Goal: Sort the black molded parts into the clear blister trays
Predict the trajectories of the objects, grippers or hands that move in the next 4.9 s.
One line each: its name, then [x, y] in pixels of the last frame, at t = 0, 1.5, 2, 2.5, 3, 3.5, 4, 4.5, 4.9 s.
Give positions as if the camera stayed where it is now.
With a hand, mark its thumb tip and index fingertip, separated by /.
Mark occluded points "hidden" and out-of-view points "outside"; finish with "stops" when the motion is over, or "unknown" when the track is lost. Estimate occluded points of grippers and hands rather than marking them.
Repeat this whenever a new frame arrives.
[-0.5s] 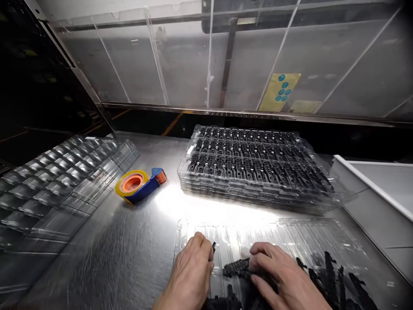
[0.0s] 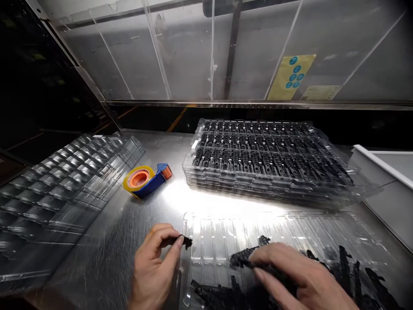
black molded part: [181, 240] [189, 224] stops
black molded part: [245, 257] [200, 225] stops
black molded part: hidden [237, 267] [221, 238] [211, 219] [210, 221] [209, 224] stops
black molded part: hidden [250, 268] [240, 235] [231, 233] [222, 229] stops
black molded part: hidden hidden hidden hidden hidden [242, 236] [244, 243] [246, 245] [225, 217]
black molded part: hidden hidden hidden hidden hidden hidden [205, 256] [195, 263] [194, 250]
left hand: [181, 239]/[182, 237] [240, 273]/[241, 271] [207, 228]/[212, 225] [210, 228]/[214, 219] [214, 229]/[217, 227] [216, 237]/[219, 233] [206, 258]/[211, 253] [198, 254]/[193, 241] [196, 254]/[195, 252]
right hand: [256, 264]/[247, 256] [260, 293]/[264, 305] [254, 251]/[257, 264] [240, 241]/[247, 265] [226, 242]/[235, 262] [246, 237]/[243, 231] [265, 244]/[259, 238] [257, 260]/[246, 254] [225, 239]/[228, 235]

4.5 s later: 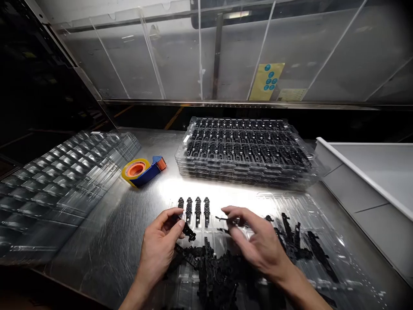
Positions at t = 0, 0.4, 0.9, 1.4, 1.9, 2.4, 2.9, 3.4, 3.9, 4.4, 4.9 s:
black molded part: [229, 221] [213, 203] stops
black molded part: [184, 228] [183, 217] [223, 203] [228, 205] stops
black molded part: hidden hidden [245, 217] [238, 211] [238, 207] stops
black molded part: hidden hidden hidden hidden [260, 229] [258, 204] [248, 206] stops
black molded part: hidden hidden hidden hidden hidden [237, 231] [247, 192] [265, 196] [261, 217] hidden hidden
black molded part: hidden hidden hidden hidden hidden hidden hidden [293, 226] [298, 225] [258, 213] [263, 205]
left hand: [186, 219]/[183, 212] [183, 217]/[183, 217] [226, 215]/[234, 217] [213, 209]/[218, 205] [214, 212]/[222, 203] [232, 233]/[236, 228] [250, 195]/[254, 187] [262, 193]/[266, 187] [270, 205]/[259, 197] [255, 205]/[257, 205] [271, 224]/[268, 216]
right hand: [231, 221]/[223, 219] [210, 213]/[213, 211] [245, 219]/[241, 215] [237, 197]/[232, 193] [265, 232]/[258, 229] [267, 200]/[260, 196] [271, 227]/[256, 218] [299, 233]/[291, 219] [304, 218]/[296, 218] [272, 206]/[266, 208] [285, 225]/[284, 218]

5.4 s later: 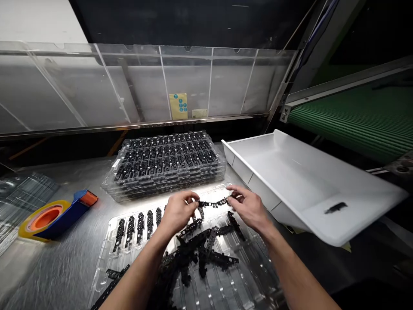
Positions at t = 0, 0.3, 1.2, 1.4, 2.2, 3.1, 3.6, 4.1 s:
black molded part: [222, 201] [220, 199] [214, 199] stops
black molded part: hidden hidden hidden hidden [218, 188] [221, 194] [221, 196] [221, 199]
black molded part: hidden hidden hidden hidden [236, 189] [226, 193] [227, 195] [228, 197]
left hand: [199, 204]/[201, 203] [201, 198]/[206, 199] [203, 194]/[212, 191] [203, 194]/[207, 194] [215, 192]/[216, 190] [218, 196]/[214, 191] [222, 199]/[221, 196] [203, 245]/[202, 244]
right hand: [229, 198]/[225, 192] [220, 202]/[219, 200] [219, 208]/[214, 206] [224, 215]/[220, 212] [244, 191]/[241, 196] [226, 195]/[227, 196] [229, 198]/[226, 194] [222, 253]/[224, 254]

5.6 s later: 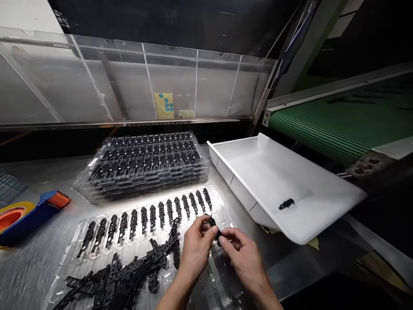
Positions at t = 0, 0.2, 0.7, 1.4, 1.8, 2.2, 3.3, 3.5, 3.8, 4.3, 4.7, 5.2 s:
black molded part: [216, 230] [214, 228] [211, 230] [216, 221] [214, 219] [212, 218] [210, 223] stops
black molded part: hidden hidden hidden hidden hidden hidden [197, 240] [187, 232] [183, 232] [183, 235] stops
black molded part: hidden hidden hidden hidden hidden hidden hidden hidden [172, 228] [180, 240] [206, 254] [217, 262]
left hand: [214, 228]/[212, 221] [215, 225]/[210, 217] [211, 232]/[210, 228] [204, 220]/[209, 218] [204, 217]/[208, 220] [207, 215]/[209, 211] [184, 244]/[191, 228] [169, 233]/[170, 227] [167, 234]/[173, 223] [166, 269]/[177, 263] [143, 269]/[150, 261] [170, 269]/[172, 258]
right hand: [221, 236]/[220, 236] [221, 237]/[220, 236] [226, 237]/[224, 238] [227, 234]/[217, 237] [215, 230]/[214, 229] [214, 232]/[212, 236] [203, 237]/[197, 232] [197, 238]/[191, 237] [185, 244]/[184, 240] [191, 240]/[189, 234] [196, 254]/[200, 254] [218, 270]/[213, 254]

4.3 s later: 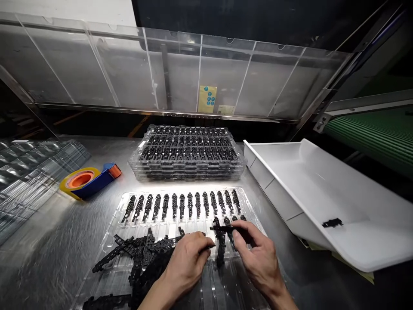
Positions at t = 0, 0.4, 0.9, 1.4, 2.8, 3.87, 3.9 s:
black molded part: [224, 228] [252, 248] [252, 259] [254, 258] hidden hidden hidden
left hand: [206, 250]/[216, 248] [193, 244]/[198, 239] [215, 251]/[214, 243] [252, 287]/[264, 270] [211, 219]/[213, 225] [195, 231]/[197, 232] [195, 232]/[197, 232]
right hand: [237, 231]/[232, 226] [243, 245]/[242, 247] [254, 267]/[248, 251] [261, 271]/[250, 263] [233, 226]/[229, 225] [219, 224]/[216, 227] [217, 225]/[215, 229]

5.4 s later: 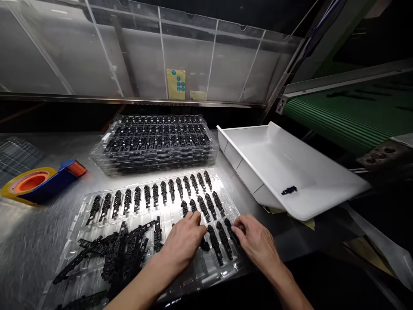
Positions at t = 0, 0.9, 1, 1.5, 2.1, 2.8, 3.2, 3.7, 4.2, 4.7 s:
black molded part: [202, 242] [181, 262] [186, 251] [190, 260] [188, 261] hidden hidden hidden hidden hidden
black molded part: hidden hidden hidden hidden hidden hidden hidden [129, 232] [101, 231] [158, 212]
black molded part: hidden hidden hidden hidden hidden [138, 237] [138, 237] [139, 232] [134, 237] [147, 212]
left hand: [196, 231]/[201, 239] [188, 247]/[187, 227] [192, 239]/[190, 221] [179, 265]/[187, 254] [192, 254]/[183, 257] [186, 248]/[183, 247] [190, 250]/[191, 251] [124, 269]/[133, 253] [97, 239]/[100, 232] [153, 220]/[156, 215]
right hand: [235, 225]/[236, 229] [202, 250]/[195, 242] [198, 255]/[192, 243] [204, 260]/[197, 253] [191, 265]/[189, 265] [193, 259]/[193, 268] [197, 255]/[195, 242] [156, 238]/[161, 239] [150, 238]/[152, 233] [176, 209]/[169, 202]

